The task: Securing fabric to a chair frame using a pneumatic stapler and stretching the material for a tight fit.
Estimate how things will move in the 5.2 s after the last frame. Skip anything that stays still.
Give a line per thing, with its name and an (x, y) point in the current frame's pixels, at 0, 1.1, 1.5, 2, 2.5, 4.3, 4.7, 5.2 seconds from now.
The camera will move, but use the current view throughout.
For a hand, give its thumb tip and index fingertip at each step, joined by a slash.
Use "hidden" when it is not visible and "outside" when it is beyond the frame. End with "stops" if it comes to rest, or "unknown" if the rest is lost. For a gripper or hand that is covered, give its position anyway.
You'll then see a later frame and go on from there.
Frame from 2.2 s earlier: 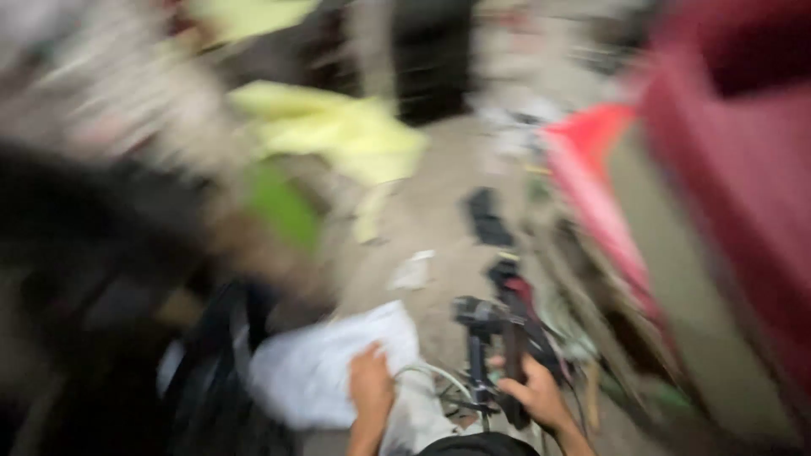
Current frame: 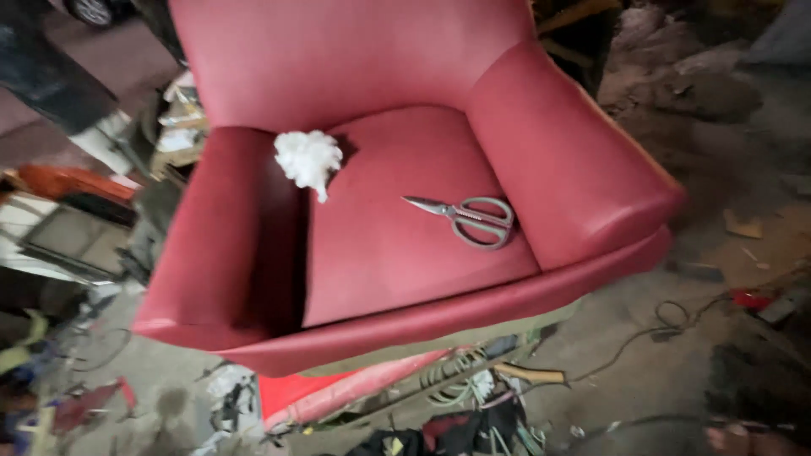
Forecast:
long black trim strip: hidden (447, 427) (427, 378) (418, 328) (416, 318) (374, 311) (377, 314) (430, 311)
right hand: (707, 416)/(716, 408) (460, 442)/(462, 441) (472, 367)/(474, 368) (445, 320)/(453, 320) (491, 298)/(502, 301) unknown

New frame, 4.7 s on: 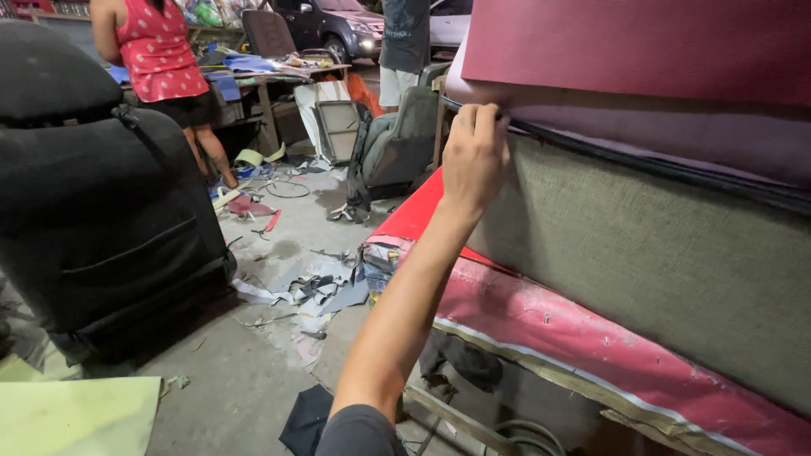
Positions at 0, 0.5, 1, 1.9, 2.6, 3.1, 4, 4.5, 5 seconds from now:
long black trim strip: (659, 168) (792, 221) (787, 190) (751, 178) (749, 175) (745, 174) (741, 178) (742, 179) (771, 190)
left hand: (503, 120)/(497, 111) (530, 134)/(526, 128) (596, 141)/(532, 130) (592, 150)/(539, 131) (711, 164)/(684, 142) (706, 165)/(662, 180) (696, 186)/(722, 184) (715, 198)/(719, 179) (694, 213)/(753, 191)

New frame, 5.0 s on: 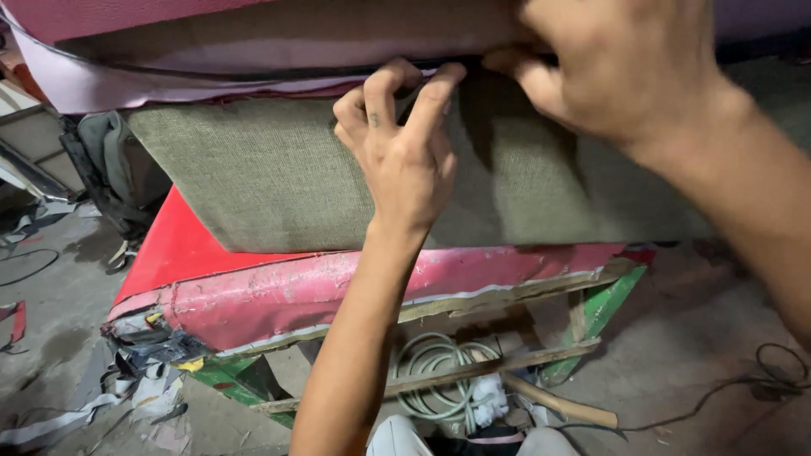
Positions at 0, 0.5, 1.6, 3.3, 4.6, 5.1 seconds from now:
black pneumatic stapler: hidden hidden hidden (389, 348) (409, 166) (418, 161)
long black trim strip: (471, 62) (476, 53) (451, 54) (460, 63) (495, 55) (510, 58)
left hand: (424, 113)/(457, 71) (430, 95)/(418, 60) (423, 52)/(391, 79) (448, 367)/(334, 330) (466, 214)/(465, 240) (470, 218)/(466, 240)
right hand: (503, 58)/(545, 34) (529, 51)/(552, 46) (467, 41)/outside (466, 48)/outside (467, 45)/outside (555, 49)/(604, 49)

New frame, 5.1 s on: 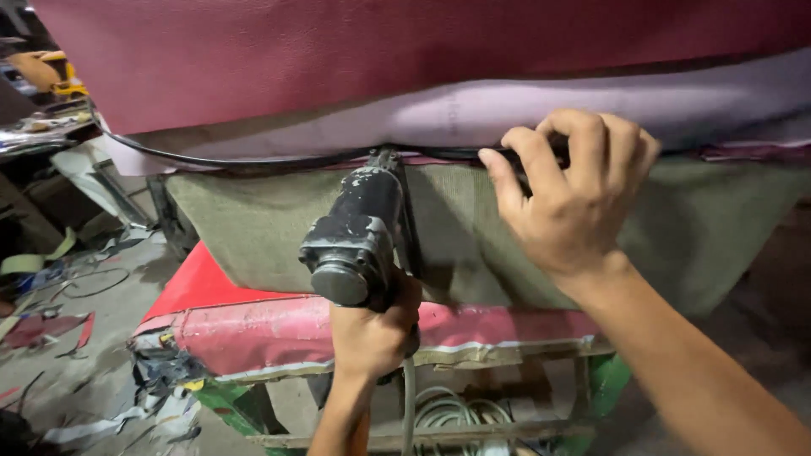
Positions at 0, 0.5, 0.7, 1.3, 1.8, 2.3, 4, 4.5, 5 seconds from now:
black pneumatic stapler: (364, 231) (358, 230) (361, 230) (386, 237) (439, 250) (456, 232) hidden hidden hidden
long black trim strip: (437, 152) (446, 148) (448, 149) (454, 149) (486, 148) (491, 145) (462, 153) (511, 140) (519, 139)
left hand: (410, 283)/(401, 303) (411, 285)/(393, 309) (411, 284)/(392, 315) (435, 290)/(426, 314) (479, 296)/(476, 286) (500, 290)/(500, 301) unknown
right hand: (478, 144)/(513, 148) (481, 132)/(518, 135) (489, 133)/(528, 161) (501, 140)/(533, 168) (502, 141)/(539, 164) (500, 138)/(536, 163) (689, 124)/(721, 145) (664, 112)/(712, 159) (658, 114)/(717, 153)

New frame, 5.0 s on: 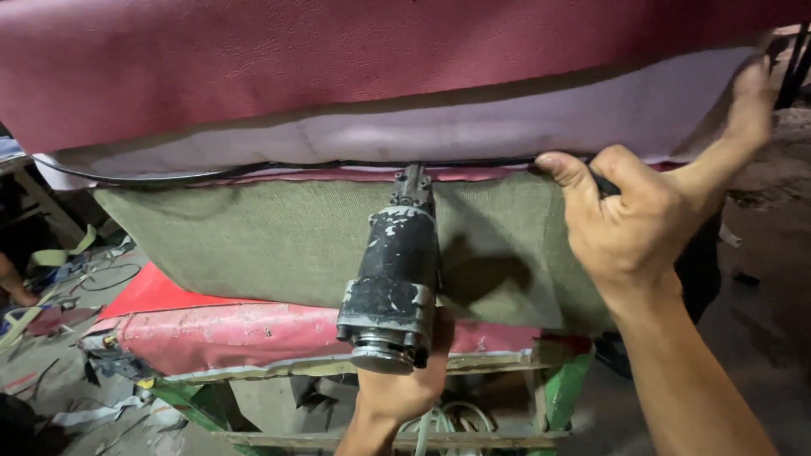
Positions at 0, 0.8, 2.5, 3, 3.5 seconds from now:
black pneumatic stapler: hidden (409, 306) (467, 325) hidden hidden
long black trim strip: (393, 163) (358, 173) (355, 174) (352, 174) (375, 167)
right hand: (533, 137)/(593, 179) (540, 187)/(616, 202) (572, 162)/(631, 199) (602, 153)/(654, 156) (614, 156)/(655, 189)

